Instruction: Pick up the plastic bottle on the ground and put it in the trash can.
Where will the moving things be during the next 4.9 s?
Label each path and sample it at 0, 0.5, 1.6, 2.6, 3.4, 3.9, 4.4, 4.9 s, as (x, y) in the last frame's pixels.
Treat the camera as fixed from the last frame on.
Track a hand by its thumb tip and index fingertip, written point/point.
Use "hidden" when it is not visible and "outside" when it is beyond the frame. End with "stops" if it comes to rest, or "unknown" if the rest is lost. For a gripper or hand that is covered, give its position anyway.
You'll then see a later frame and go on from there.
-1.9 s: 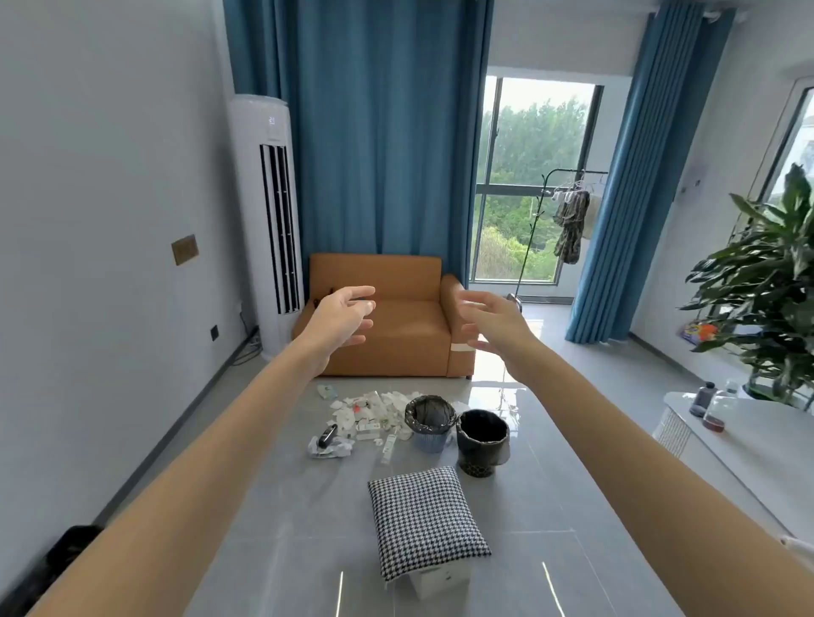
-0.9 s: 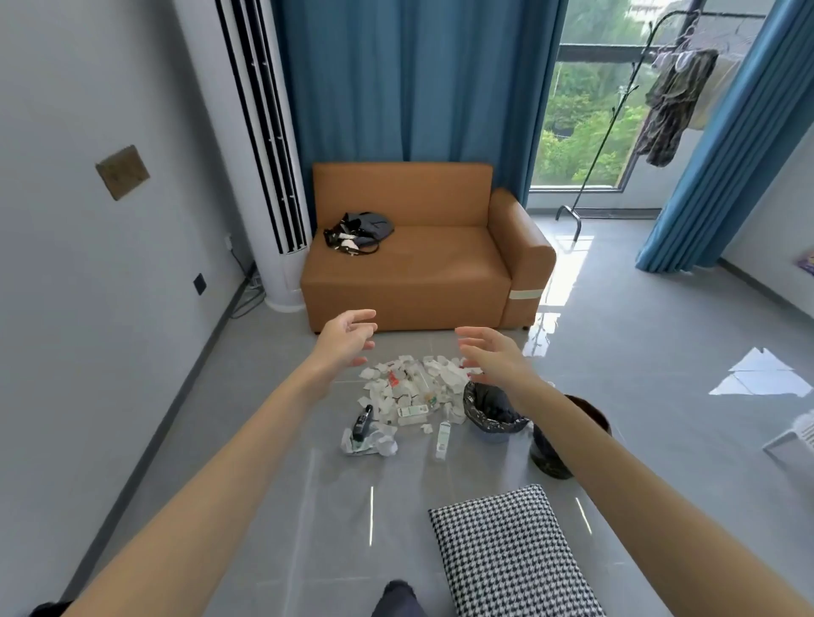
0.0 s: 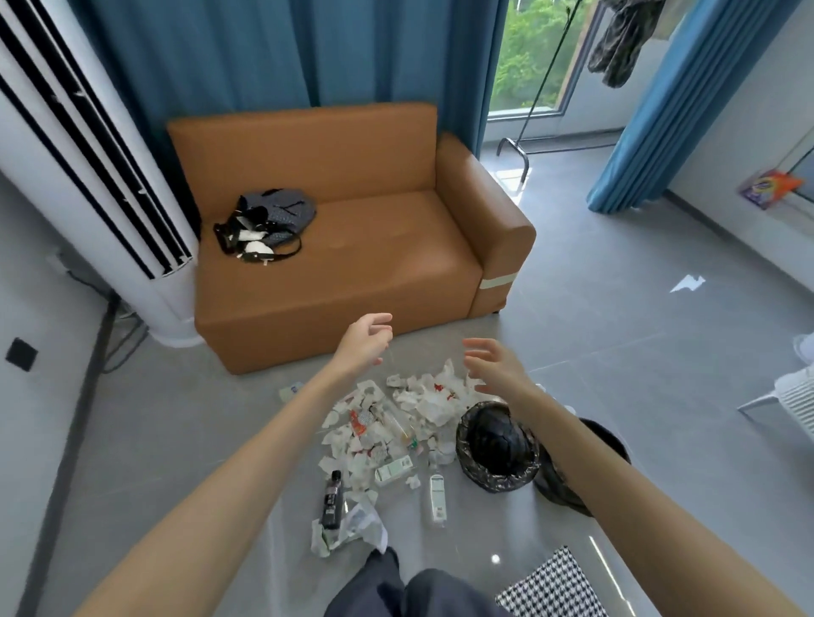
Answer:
blue mesh trash basket with black liner: (497, 447) (497, 447) (497, 447) (491, 438) (368, 479) (298, 574) (324, 526) (336, 505)
left hand: (384, 331)/(391, 316) (401, 298)/(407, 290) (433, 401)/(432, 395) (458, 439)/(460, 437) (342, 516)/(343, 516) outside (323, 567)/(320, 562) (334, 532)/(314, 555)
right hand: (466, 358)/(462, 342) (469, 315)/(467, 308) (460, 398)/(453, 392) (470, 404)/(464, 396) (394, 504)/(381, 500) (335, 553)/(321, 566) (361, 507)/(344, 526) (375, 480)/(356, 485)

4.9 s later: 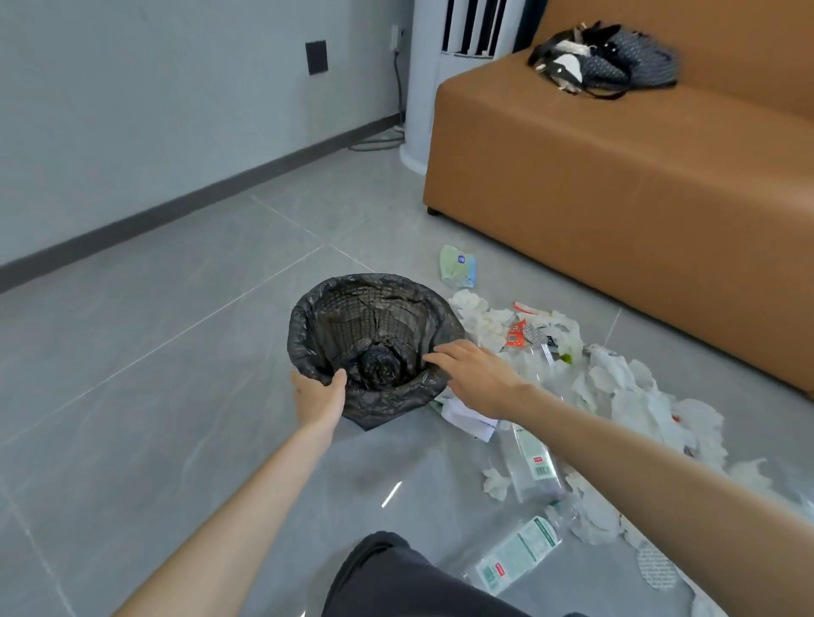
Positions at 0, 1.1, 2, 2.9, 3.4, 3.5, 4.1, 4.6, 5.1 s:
clear plastic bottle with green neck band: (541, 364) (539, 382) (545, 342) (352, 357) stops
clear plastic bottle with green-white label: (532, 458) (532, 458) (532, 458) (532, 458) (532, 458) (532, 458) (534, 451) (530, 444) (608, 329)
clear plastic bottle with green-white label: (515, 556) (515, 556) (515, 556) (515, 556) (515, 556) (515, 556) (515, 556) (525, 526) (626, 459)
left hand: (340, 370)/(295, 370) (443, 353)/(449, 311) (450, 364)/(435, 315) (359, 391)/(365, 377) (466, 406)/(476, 386) (489, 427)/(501, 409) (505, 470)/(543, 437) (511, 455)/(557, 443) (612, 366)/(583, 303)
right hand: (455, 375)/(423, 349) (553, 421)/(568, 397) (560, 380)/(581, 362) (435, 343)/(416, 338) (543, 422)/(528, 408) (562, 461)/(544, 441) (579, 535)/(554, 502) (591, 532)/(576, 491) (649, 442)/(655, 408)

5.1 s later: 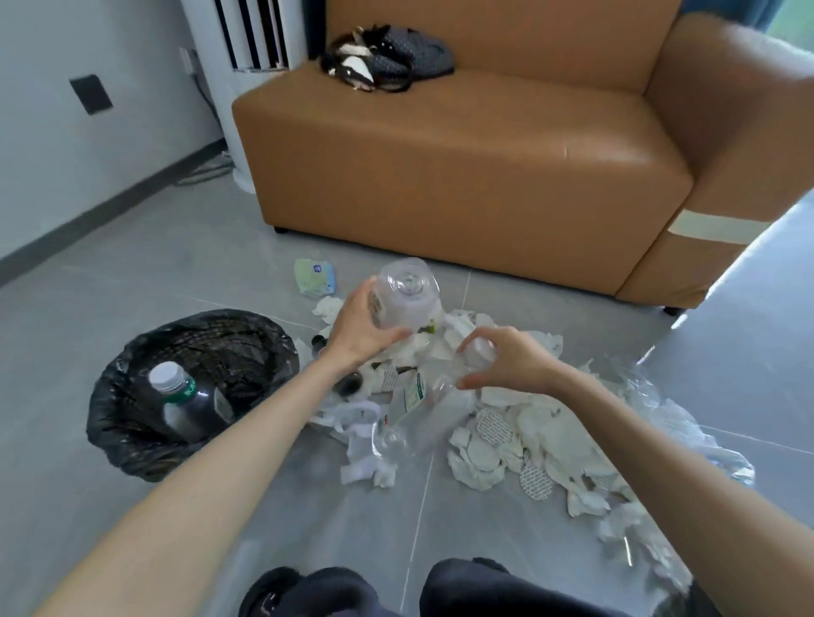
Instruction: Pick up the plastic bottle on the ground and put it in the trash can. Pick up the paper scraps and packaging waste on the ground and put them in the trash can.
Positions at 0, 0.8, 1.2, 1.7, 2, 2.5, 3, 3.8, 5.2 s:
clear plastic bottle with green-white label: (406, 296) (117, 296) (185, 341) (214, 345) (228, 352) (228, 352) (228, 352) hidden hidden
clear plastic bottle with green-white label: (430, 405) (211, 357) (223, 385) (229, 396) (229, 396) (229, 396) (229, 396) hidden hidden
bunch of crumpled white tissue: hidden hidden hidden hidden hidden hidden hidden (531, 431) (602, 390)
left hand: (416, 327)/(383, 279) (143, 303)/(84, 287) (199, 344)/(156, 327) (200, 342)/(168, 323) (245, 308)/(236, 285) (434, 307)/(433, 286) (503, 334)/(501, 315) (519, 380)/(524, 364) (601, 366)/(607, 362)
right hand: (453, 382)/(458, 351) (242, 341)/(238, 306) (230, 364)/(235, 336) (258, 372)/(257, 346) (329, 354)/(326, 344) (512, 375)/(503, 358) (582, 406)/(574, 384) (556, 445)/(550, 448) (652, 382)/(651, 384)

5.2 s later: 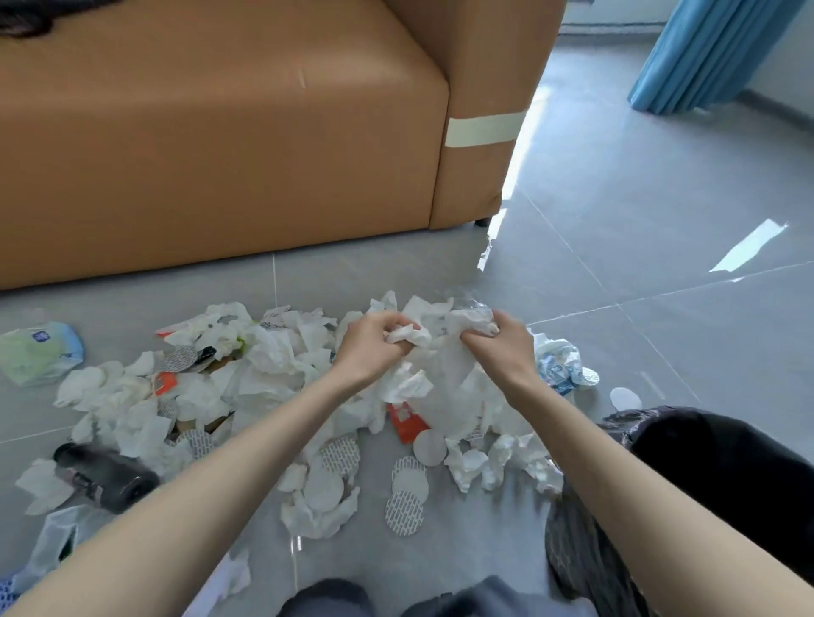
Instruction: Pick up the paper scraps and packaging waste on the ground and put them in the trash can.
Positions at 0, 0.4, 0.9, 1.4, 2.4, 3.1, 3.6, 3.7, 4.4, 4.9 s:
black gold-patterned trash can with liner: (687, 509) (687, 509) (687, 509) (685, 537) (549, 359) (557, 356) stops
bunch of crumpled white tissue: (439, 346) (594, 313) (669, 521) (525, 360) stops
white tissue with round paper seal: (319, 501) (319, 501) (319, 501) (319, 501) (319, 501) (319, 501) (359, 521) (366, 532) (375, 563) (379, 525)
small tissue wad with printed round seal: hidden hidden hidden hidden (479, 484) (447, 495) (430, 501) (433, 518) (417, 537) (428, 525)
left hand: (416, 339)/(422, 330) (614, 323)/(619, 314) (765, 546)/(734, 473) (620, 502)/(619, 458) (422, 301)/(428, 267) (356, 443)/(353, 410) (361, 536)/(350, 482) (358, 550)/(351, 488) (371, 569)/(351, 532) (381, 519)/(370, 495)
right hand: (469, 336)/(469, 337) (672, 322)/(670, 324) (766, 516)/(760, 468) outside/(644, 607) (535, 378)/(509, 347) (415, 498)/(409, 440) (422, 535)/(424, 498) (439, 529)/(431, 511) (418, 554)/(418, 507) (434, 537)/(432, 517)

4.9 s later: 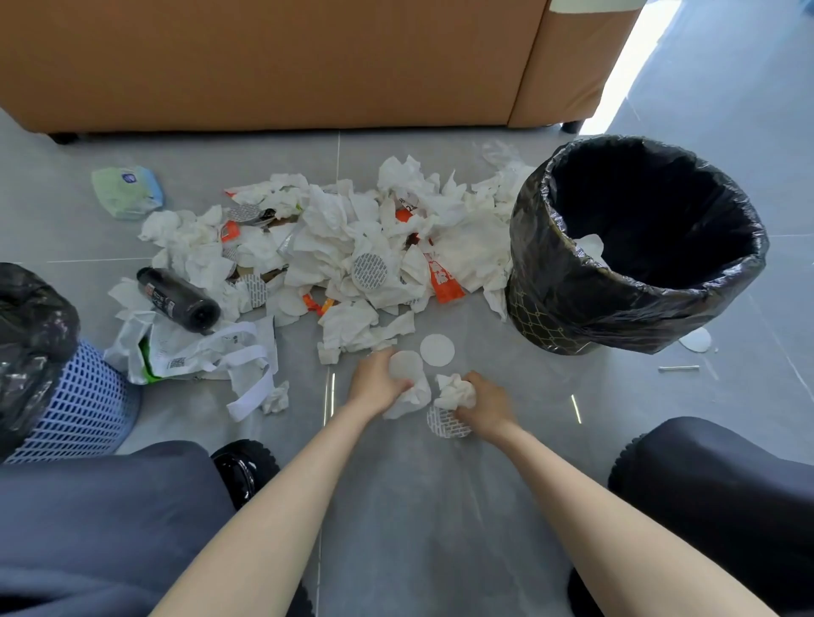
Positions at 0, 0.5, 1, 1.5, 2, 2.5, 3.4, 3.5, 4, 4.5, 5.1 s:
black gold-patterned trash can with liner: (632, 248) (632, 248) (632, 248) (648, 262) (694, 288) stops
white tissue with round paper seal: (407, 383) (481, 172) (617, 225) hidden hidden hidden hidden hidden hidden hidden hidden
small tissue wad with printed round seal: (453, 396) (552, 221) (657, 245) hidden hidden hidden hidden hidden hidden hidden hidden
orange wrapper bunched with white tissues: (443, 280) (443, 280) (443, 280) (443, 280) (443, 280) (443, 280) (428, 356) (434, 366) (433, 372) (413, 330) (585, 161)
handful of white tissue scraps: hidden hidden hidden hidden hidden hidden (381, 293) (379, 291) (363, 326) (372, 361) (470, 219)
left hand: (410, 377)/(402, 357) (501, 173)/(476, 156) (614, 174)/(596, 133) (489, 227)/(485, 201) (463, 240)/(461, 212) (399, 210)/(382, 175) (399, 340)/(397, 300) (394, 333)/(391, 296) (394, 367)/(394, 328) (383, 404)/(392, 373) (447, 244)/(449, 248)
right hand: (457, 407)/(458, 392) (538, 242)/(544, 222) (676, 232)/(705, 193) (648, 280)/(605, 253) (568, 251)/(557, 207) (468, 213)/(490, 187) (437, 322)/(440, 317) (446, 333)/(448, 314) (421, 421)/(428, 354) (459, 377)/(453, 381) (634, 176)/(646, 164)

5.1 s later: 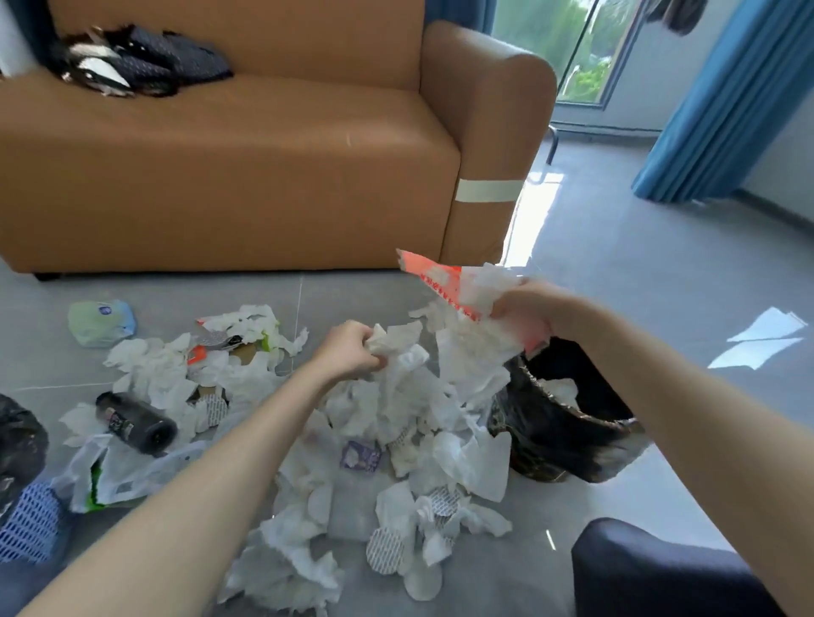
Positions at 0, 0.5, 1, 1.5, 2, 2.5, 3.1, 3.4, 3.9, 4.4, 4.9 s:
orange wrapper bunched with white tissues: (468, 305) (594, 350) (577, 362) stops
handful of white tissue scraps: (396, 343) (514, 291) (606, 326) (597, 401) stops
crumpled white tissue sheet: (282, 566) (282, 566) (282, 566) (282, 566) (282, 566) (282, 566) (326, 570) (324, 551) (338, 595) outside outside
tissue scrap with printed round seals: (394, 534) (394, 534) (394, 534) (394, 534) (394, 534) (394, 534) (399, 555) (398, 540) (394, 547) (395, 546) (392, 559)
left hand: (381, 362)/(382, 364) (508, 318)/(507, 320) (590, 340)/(581, 318) (534, 354)/(568, 321) (444, 363)/(453, 352) (365, 564)/(353, 491) outside/(325, 535) (322, 558)/(324, 530) outside/(334, 545) (340, 616)/(329, 542) outside/(312, 563)
right hand: (497, 315)/(501, 309) (603, 338)/(607, 322) (655, 394)/(662, 379) (628, 372)/(623, 348) (540, 358)/(529, 338) (402, 553)/(396, 493) (404, 594)/(388, 543) (398, 569)/(399, 521) (401, 593)/(405, 533) (379, 569)/(419, 526) (392, 574)/(408, 553)

